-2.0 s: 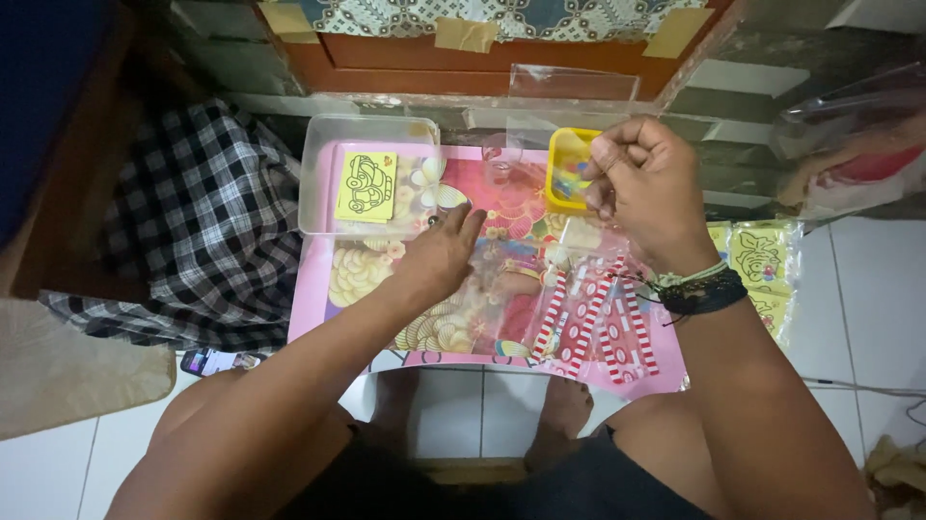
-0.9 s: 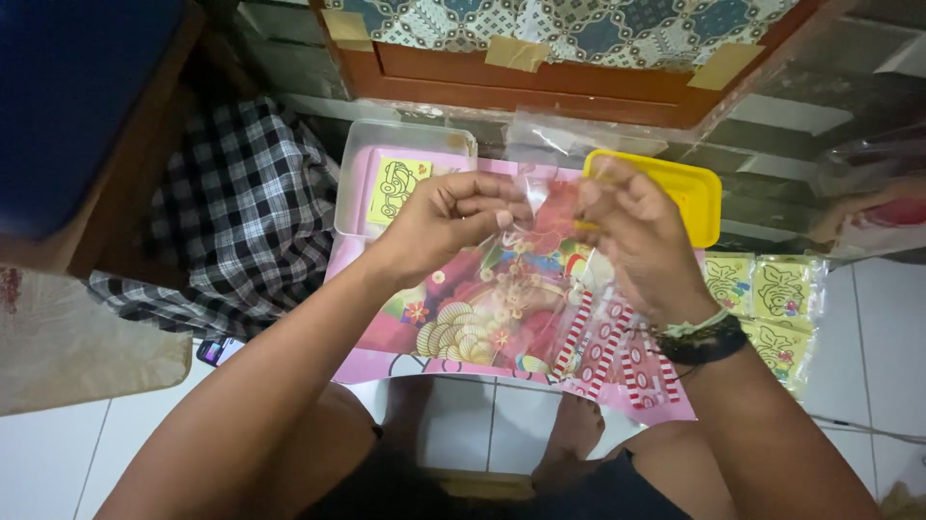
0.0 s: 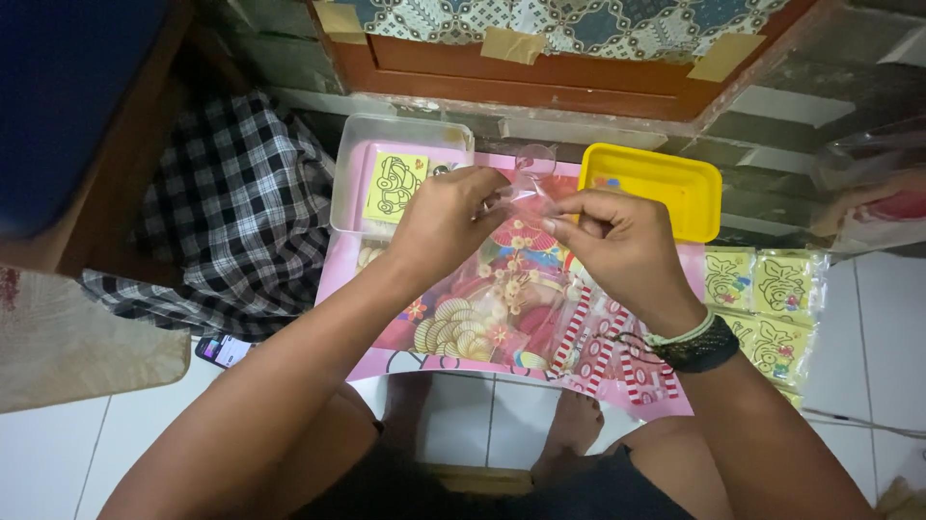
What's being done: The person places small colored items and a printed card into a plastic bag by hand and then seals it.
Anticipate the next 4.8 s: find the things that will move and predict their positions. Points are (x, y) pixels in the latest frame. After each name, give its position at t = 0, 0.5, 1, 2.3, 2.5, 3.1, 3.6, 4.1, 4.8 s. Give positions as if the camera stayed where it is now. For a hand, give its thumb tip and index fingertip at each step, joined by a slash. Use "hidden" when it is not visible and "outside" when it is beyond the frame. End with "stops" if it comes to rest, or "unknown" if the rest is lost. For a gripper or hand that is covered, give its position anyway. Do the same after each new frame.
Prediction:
clear plastic bag: (521, 220) (531, 231) (533, 221) (350, 131) (332, 146) (316, 145) (318, 141) (322, 136) (450, 191)
yellow card with car drawing: (395, 186) (395, 186) (395, 186) (395, 186) (395, 186) (395, 186) (393, 174) (386, 177) (616, 117)
left hand: (501, 215)/(504, 196) (506, 234)/(520, 236) (517, 250)/(518, 235) (311, 178)/(319, 167) (299, 181)/(305, 171) (282, 173)/(287, 166) (283, 178)/(290, 166) (295, 175)/(298, 158) (422, 204)/(429, 185)
right hand: (551, 231)/(547, 211) (565, 220)/(558, 204) (559, 211)/(567, 184) (425, 192)/(412, 173) (428, 206)/(400, 186) (407, 182)/(403, 180) (416, 204)/(409, 200) (407, 173)/(401, 166) (676, 157)/(696, 142)

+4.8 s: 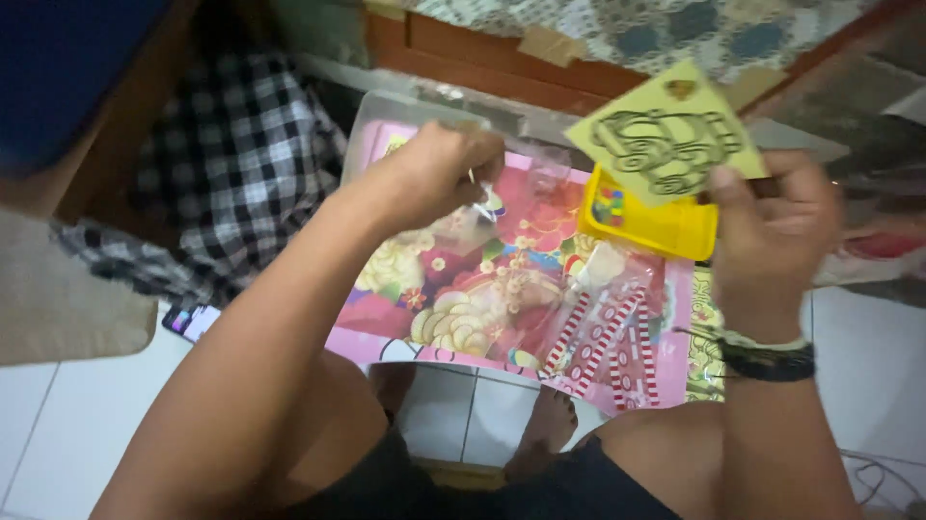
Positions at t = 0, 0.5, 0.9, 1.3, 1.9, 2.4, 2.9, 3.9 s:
clear plastic bag: (499, 188) (546, 240) (539, 247) (527, 250) (537, 252) (540, 254) stops
yellow card with car drawing: (667, 139) (633, 211) (603, 227) (587, 238) (608, 239) (607, 233) (607, 236) (600, 238)
left hand: (469, 197)/(481, 179) (519, 245)/(546, 224) (517, 239)/(578, 171) (519, 240)/(565, 191) (524, 236)/(562, 192) (533, 239)/(561, 205) (539, 235)/(564, 205) (544, 234)/(571, 210)
right hand: (721, 183)/(743, 171) (691, 220)/(694, 205) (660, 226)/(662, 213) (641, 228)/(636, 225) (668, 232)/(663, 228) (667, 228)/(670, 220) (668, 229)/(669, 222) (653, 225)/(653, 223)

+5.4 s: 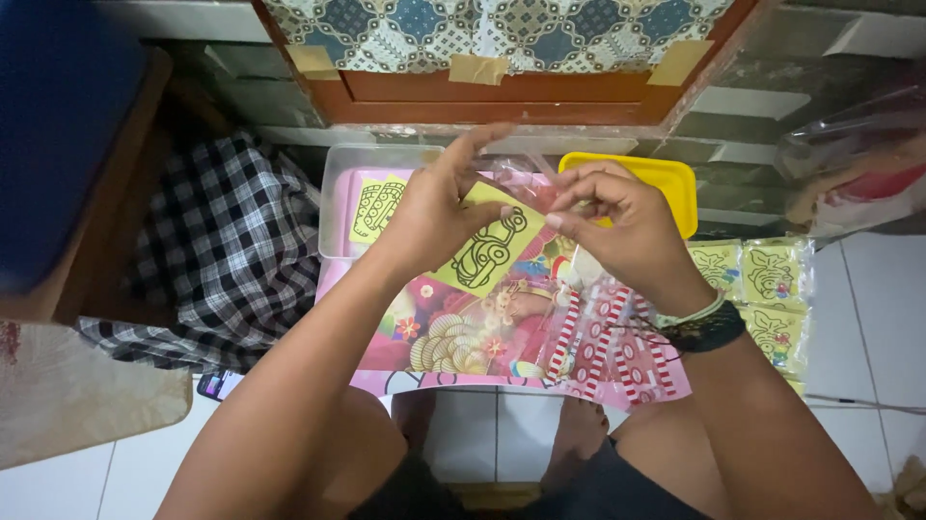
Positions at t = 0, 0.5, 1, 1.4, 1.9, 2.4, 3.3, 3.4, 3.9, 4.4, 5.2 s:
clear plastic bag: (499, 220) (513, 221) (494, 171) (499, 176) (503, 157) (508, 182) (501, 195) (502, 199) (505, 221) (509, 218) (519, 177)
yellow card with car drawing: (486, 240) (500, 232) (477, 189) (483, 194) (485, 174) (489, 195) (485, 201) (486, 206) (492, 227) (496, 224) (501, 191)
strip of small colored items: hidden hidden (586, 204) (586, 201) (674, 129) (562, 197) (577, 177) (570, 188) (549, 218) (524, 223) (525, 207)
left hand: (503, 217)/(507, 134) (494, 243)/(498, 179) (451, 210)/(455, 172) (455, 215)/(461, 177) (454, 195)/(463, 151) (458, 211)/(470, 172) (456, 214)/(469, 179) (457, 218)/(473, 185) (467, 235)/(483, 204) (471, 236)/(482, 206) (481, 210)/(485, 184)
right hand: (546, 229)/(549, 204) (558, 208)/(559, 202) (609, 201)/(601, 189) (590, 220)/(589, 200) (659, 139)/(655, 126) (558, 188)/(544, 188) (570, 175)/(565, 168) (562, 190)/(556, 181) (561, 225)/(552, 205) (550, 216)/(546, 201) (548, 189)/(558, 166)

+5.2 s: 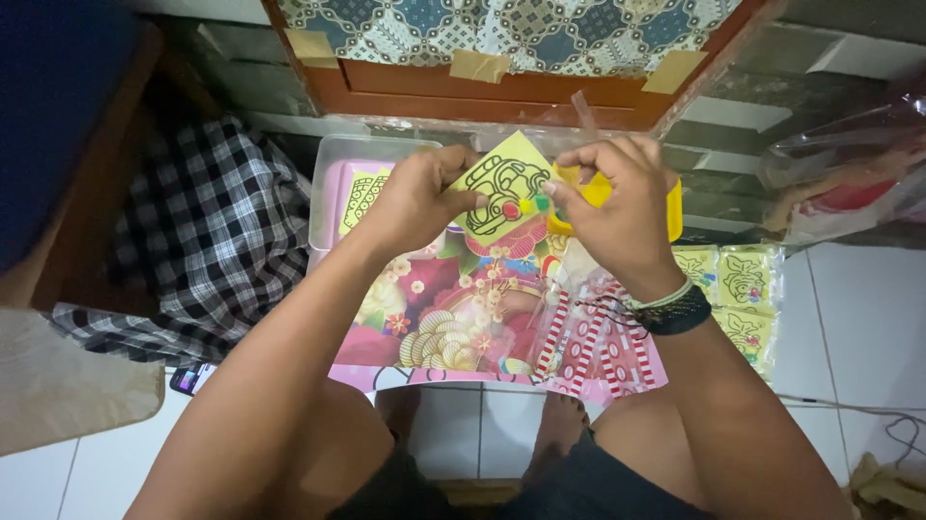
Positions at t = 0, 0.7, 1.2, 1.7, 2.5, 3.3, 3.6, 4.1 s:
clear plastic bag: (521, 176) (535, 205) (518, 194) (520, 195) (501, 190) (502, 197) (502, 208) (508, 220)
yellow card with car drawing: (502, 189) (534, 215) (516, 213) (516, 213) (497, 215) (499, 208) (501, 211) (508, 220)
strip of small colored items: (527, 207) (530, 235) (501, 238) (500, 238) (485, 245) (484, 230) (485, 231) (496, 250)
left hand: (481, 208)/(486, 182) (494, 227)/(501, 177) (515, 186)/(517, 181) (507, 176)/(489, 68) (486, 165)/(507, 148) (491, 191)/(504, 165) (487, 192)/(492, 174) (487, 192)/(471, 195)
right hand: (550, 189)/(561, 167) (570, 191)/(572, 188) (552, 187)/(579, 135) (573, 168)/(561, 172) (542, 192)/(555, 149) (550, 193)/(550, 167) (549, 195)/(547, 183) (556, 186)/(563, 184)

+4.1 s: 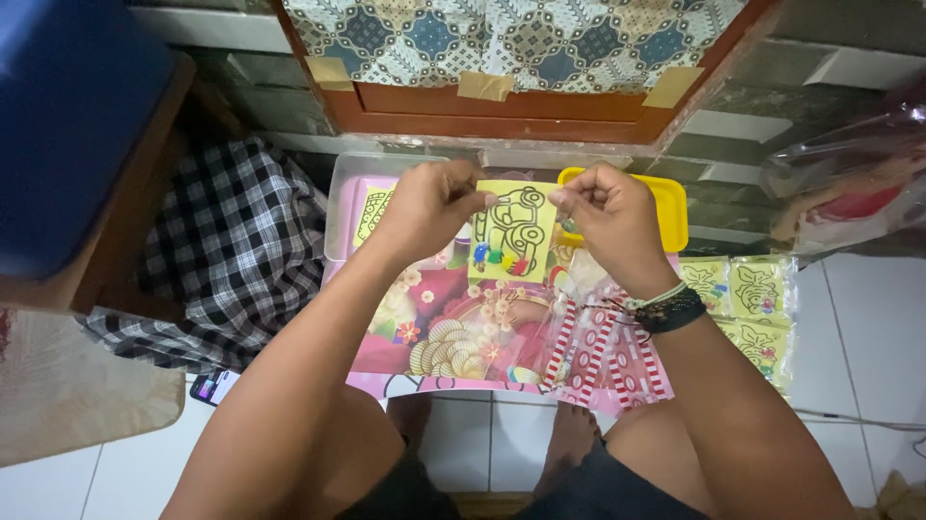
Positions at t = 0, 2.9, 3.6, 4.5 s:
clear plastic bag: (511, 231) (768, 418) (763, 405) (763, 405)
yellow card with car drawing: (511, 231) (768, 418) (763, 405) (763, 405)
strip of small colored items: (499, 260) (751, 431) hidden hidden
left hand: (490, 204)/(475, 208) (439, 210)/(441, 208) (459, 261)/(465, 249) (479, 307)/(496, 264)
right hand: (557, 198)/(564, 196) (769, 441)/(772, 435) (586, 295)/(585, 282) (497, 288)/(495, 275)

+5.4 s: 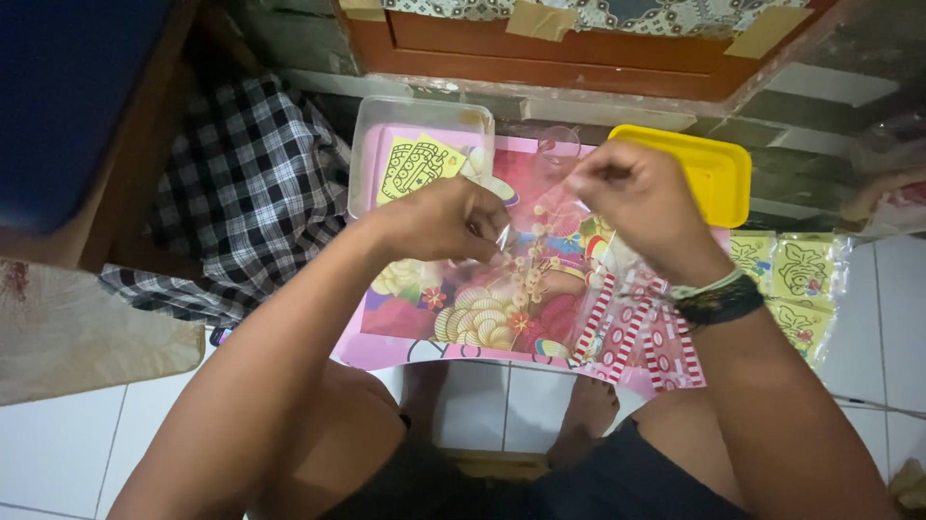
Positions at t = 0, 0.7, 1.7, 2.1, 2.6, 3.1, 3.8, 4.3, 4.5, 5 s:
clear plastic bag: (538, 224) (532, 152) (523, 182) (545, 193) (538, 187) (458, 168) (293, 150) (337, 133) (376, 131) (513, 194)
yellow card with tank drawing: (417, 169) (417, 169) (417, 169) (417, 169) (417, 169) (412, 168) (405, 168) (432, 151) (513, 112) (607, 127)
left hand: (485, 259)/(500, 242) (526, 204)/(521, 134) (501, 183)/(494, 163) (523, 213)/(535, 135) (507, 212)/(553, 106) (432, 183)/(450, 169) (299, 174)/(298, 158) (326, 171)/(323, 149) (358, 162)/(360, 142) (489, 196)/(501, 174)
right hand: (569, 187)/(570, 172) (543, 185)/(549, 184) (555, 197)/(533, 174) (635, 160)/(554, 204) (560, 205)/(553, 193) (520, 171)/(513, 162) (419, 184)/(446, 133) (455, 157)/(447, 140) (555, 117)/(565, 112) (644, 149)/(652, 151)

